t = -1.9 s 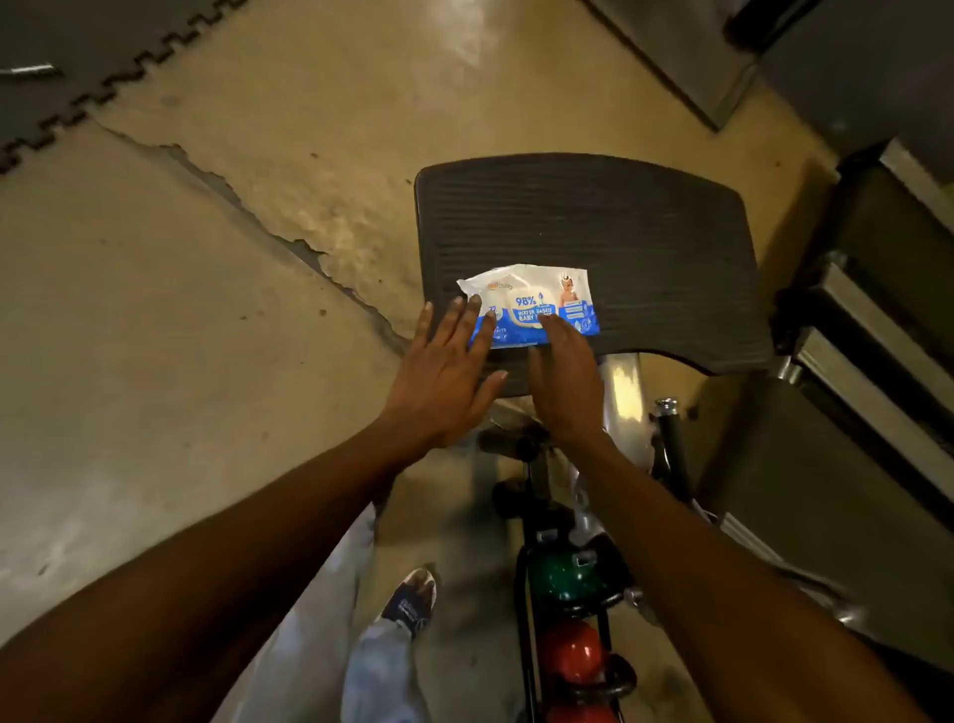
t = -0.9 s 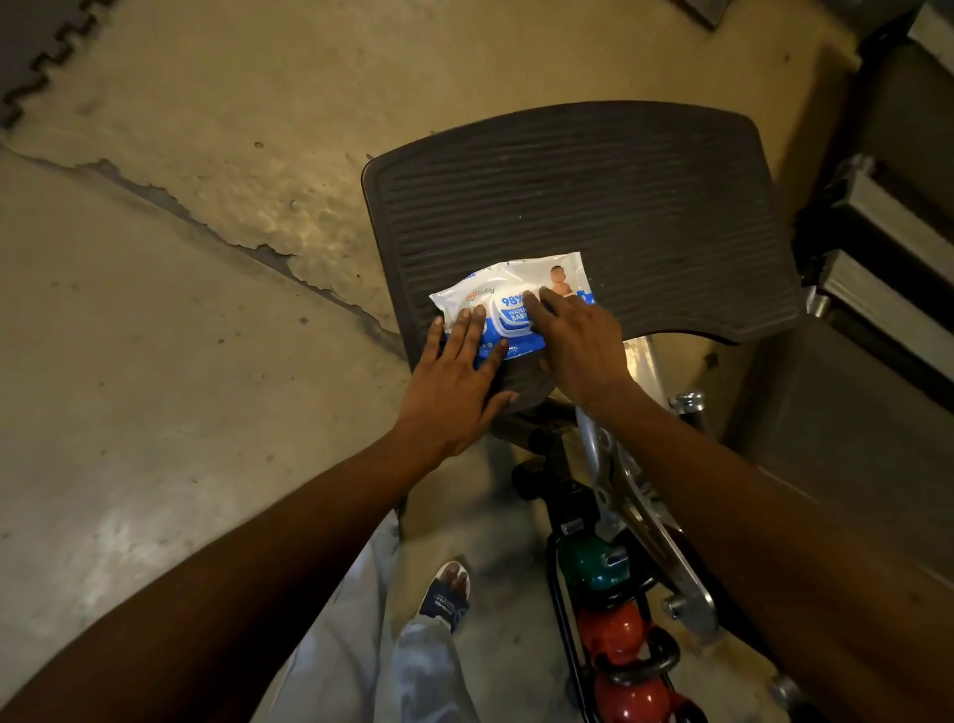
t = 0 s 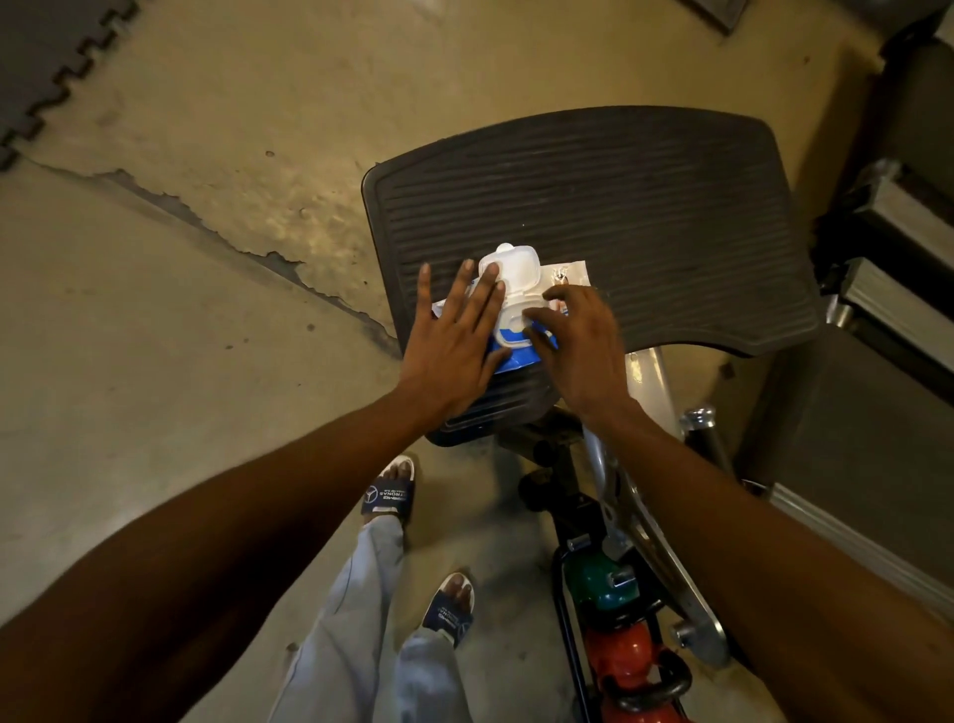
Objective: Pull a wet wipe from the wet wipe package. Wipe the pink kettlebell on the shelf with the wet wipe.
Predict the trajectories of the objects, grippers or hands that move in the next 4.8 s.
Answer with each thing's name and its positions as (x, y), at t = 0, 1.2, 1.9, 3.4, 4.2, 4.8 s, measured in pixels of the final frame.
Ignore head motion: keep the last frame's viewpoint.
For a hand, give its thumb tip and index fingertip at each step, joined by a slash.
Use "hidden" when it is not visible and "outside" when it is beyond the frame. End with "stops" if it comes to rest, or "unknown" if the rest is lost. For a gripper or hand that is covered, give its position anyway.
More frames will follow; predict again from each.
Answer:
white wet wipe: hidden (524, 308) (532, 308) (504, 438) outside outside
left hand: (515, 345)/(497, 280) (517, 346)/(496, 279) (528, 345)/(516, 284) (509, 437)/(488, 411) outside outside
right hand: (530, 342)/(536, 321) (537, 330)/(545, 311) (543, 329)/(551, 318) (531, 443)/(535, 433) outside outside

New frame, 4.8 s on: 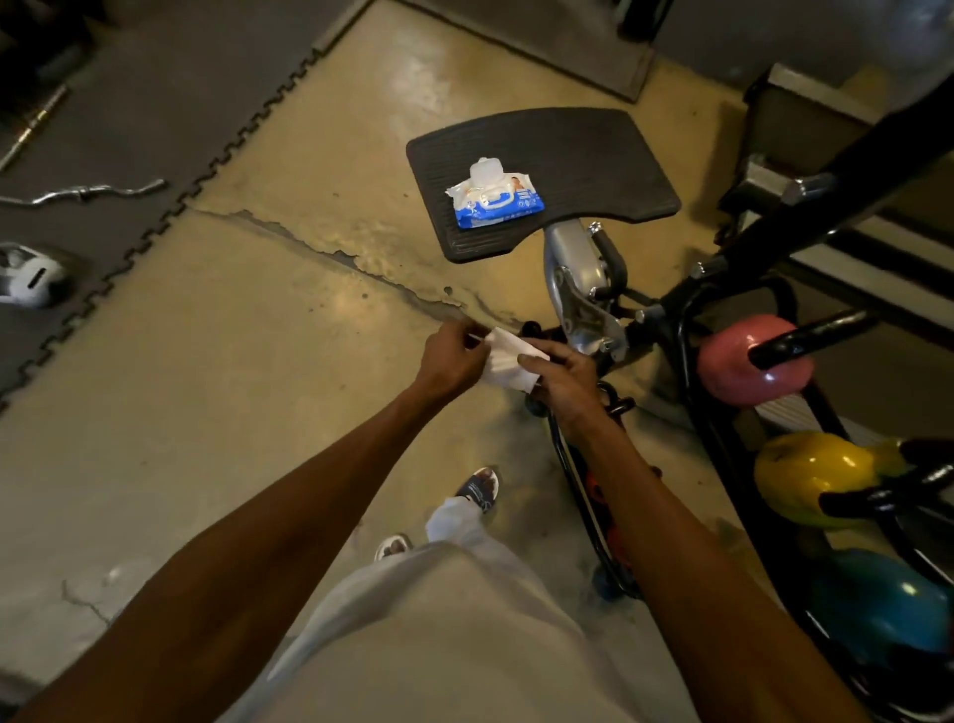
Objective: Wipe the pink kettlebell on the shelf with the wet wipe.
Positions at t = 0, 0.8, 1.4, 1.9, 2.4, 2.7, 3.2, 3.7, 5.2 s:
white wet wipe: (511, 361) (803, 395) (884, 305) (878, 311) (906, 314) (929, 319) (921, 326) (918, 334) (883, 311)
left hand: (487, 345)/(480, 334) (676, 431)/(706, 371) (841, 413)/(842, 329) (822, 410)/(833, 325) (823, 414)/(842, 325) (800, 410)/(834, 337) (784, 400)/(821, 346) (800, 401)/(816, 344) (809, 404)/(840, 322)
right hand: (521, 360)/(524, 344) (816, 415)/(842, 393) (905, 338)/(890, 305) (873, 350)/(866, 306) (887, 319)/(877, 295) (893, 304)/(873, 291) (873, 269)/(872, 296) (880, 249)/(869, 299) (903, 317)/(906, 304)

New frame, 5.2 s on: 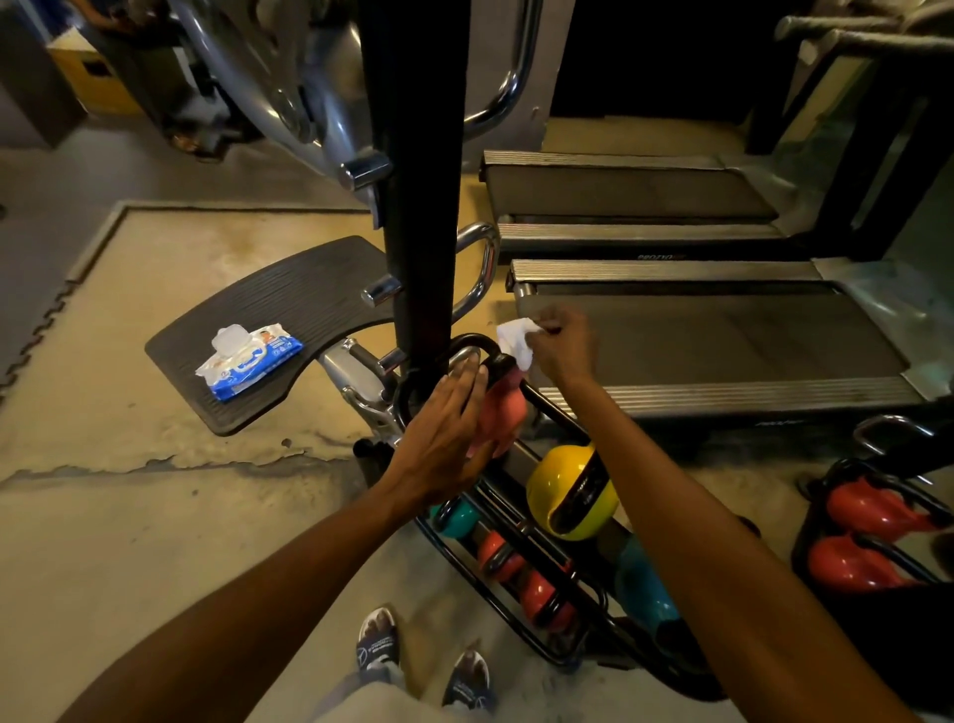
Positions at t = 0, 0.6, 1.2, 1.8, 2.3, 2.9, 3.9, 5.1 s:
white wet wipe: (517, 340) hidden hidden (496, 343) (521, 349) (525, 348) (512, 363) (476, 347)
left hand: (498, 443)/(479, 368) (498, 452)/(478, 369) (487, 443)/(481, 371) (486, 446)/(480, 372) (480, 417)/(487, 366) (482, 419)/(489, 362) (499, 428)/(494, 363) (460, 361)/(461, 341)
right hand: (529, 339)/(530, 327) (494, 338)/(492, 356) (490, 341)/(495, 351) (500, 324)/(494, 352) (562, 315)/(515, 343) (569, 302)/(507, 354) (576, 336)/(510, 364) (521, 343)/(507, 328)

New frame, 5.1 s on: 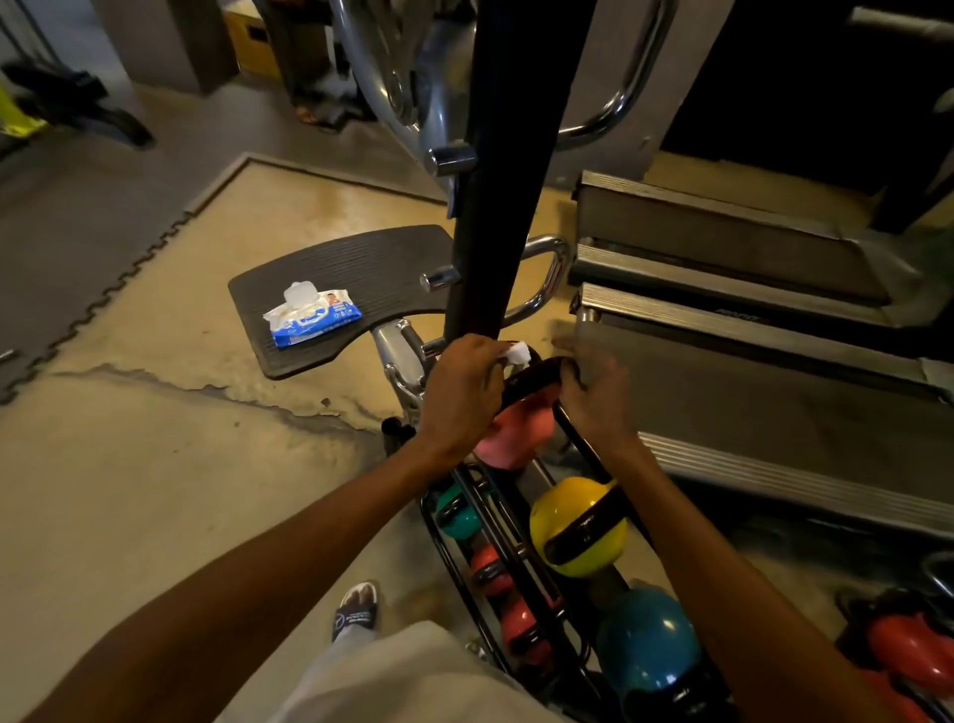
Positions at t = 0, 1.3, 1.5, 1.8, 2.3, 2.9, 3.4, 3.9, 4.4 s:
white wet wipe: (516, 355) (524, 360) (520, 370) (537, 364) (535, 365) (486, 384) (484, 378) (490, 374) (498, 382)
left hand: (496, 365)/(502, 346) (555, 422)/(520, 358) (539, 448)/(515, 374) (556, 420)/(536, 365) (549, 440)/(534, 366) (531, 488)/(482, 394) (532, 475)/(487, 388) (527, 457)/(485, 373) (503, 486)/(502, 400)
right hand: (562, 363)/(552, 345) (564, 357)/(542, 358) (563, 355)/(544, 357) (559, 357)/(547, 353) (563, 356)/(541, 367) (558, 357)/(534, 370) (548, 353)/(533, 358) (543, 352)/(543, 350) (548, 370)/(543, 356)

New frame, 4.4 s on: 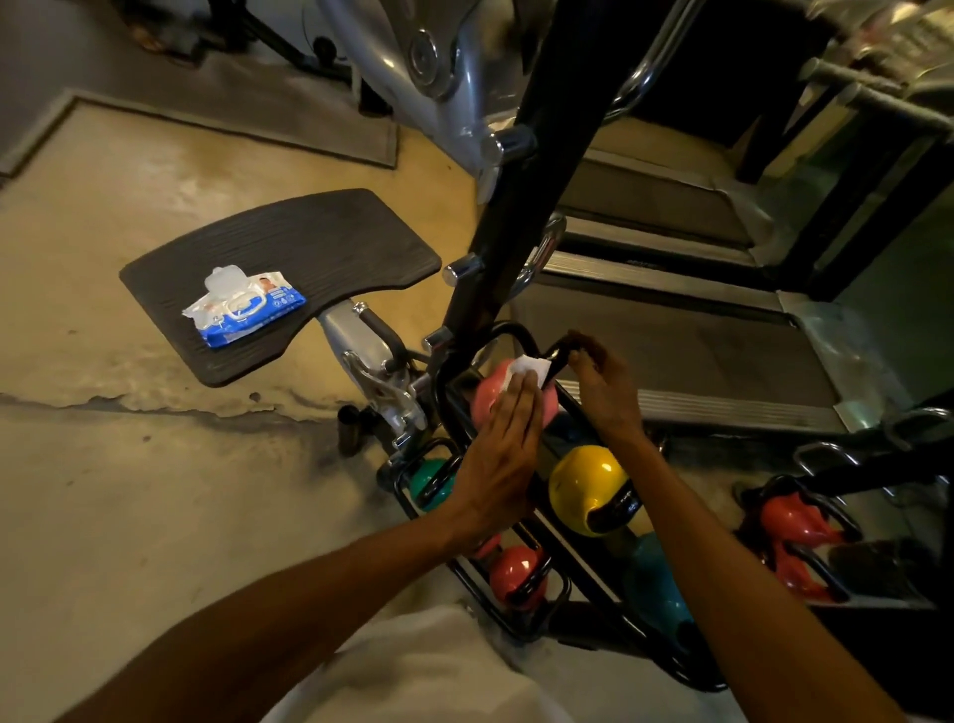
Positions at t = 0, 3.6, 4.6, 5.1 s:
white wet wipe: (526, 371) (572, 367) (560, 365) (574, 329)
left hand: (545, 472)/(535, 389) (546, 391)/(564, 349) (518, 403)/(526, 353) (525, 407)/(537, 359)
right hand: (574, 354)/(563, 339) (622, 360)/(564, 360) (545, 407)/(534, 363) (567, 334)/(565, 328)

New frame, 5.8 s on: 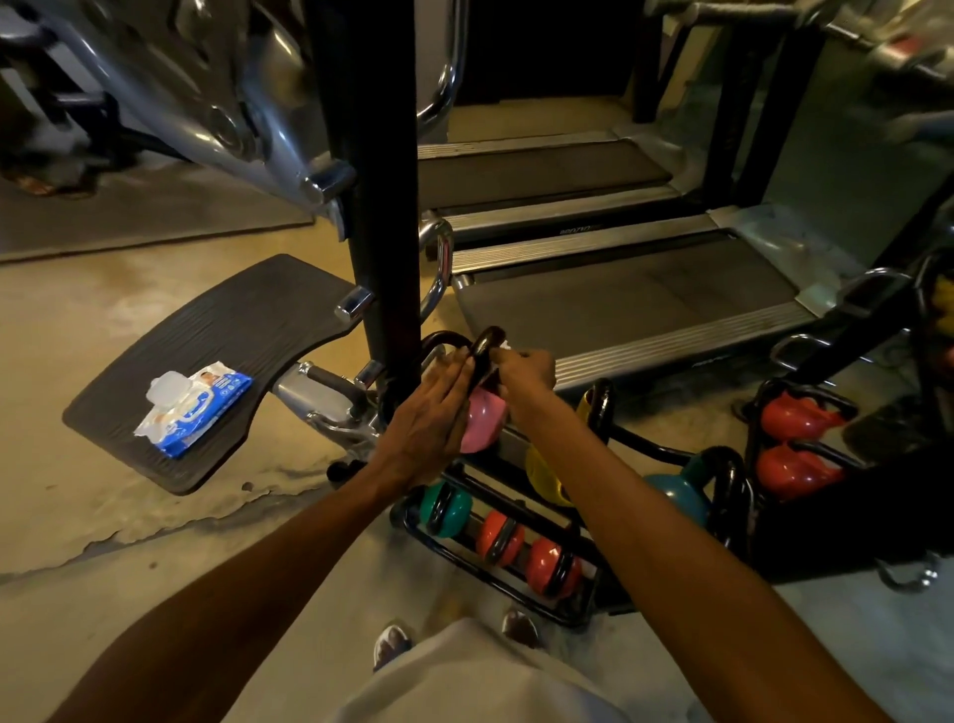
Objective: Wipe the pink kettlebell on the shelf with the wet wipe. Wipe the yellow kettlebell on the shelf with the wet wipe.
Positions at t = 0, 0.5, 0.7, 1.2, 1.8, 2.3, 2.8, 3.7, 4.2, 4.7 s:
white wet wipe: (502, 349) (515, 376) (578, 369) (608, 390) (594, 411) (593, 400) (621, 378) (605, 390) (607, 384) hidden
left hand: (467, 406)/(466, 359) (495, 421)/(493, 369) (534, 445)/(536, 397) (603, 492)/(611, 436) (615, 505)/(611, 441) (606, 511)/(607, 442) (612, 474)/(612, 421) (622, 484)/(613, 423) stops
right hand: (489, 357)/(495, 357) (521, 373)/(521, 368) (591, 366)/(594, 354) (630, 393)/(609, 379) (611, 410)/(591, 401) (604, 379)/(596, 418) (657, 360)/(603, 379) (624, 342)/(596, 395) (624, 334)/(594, 389) (657, 361)/(610, 391)

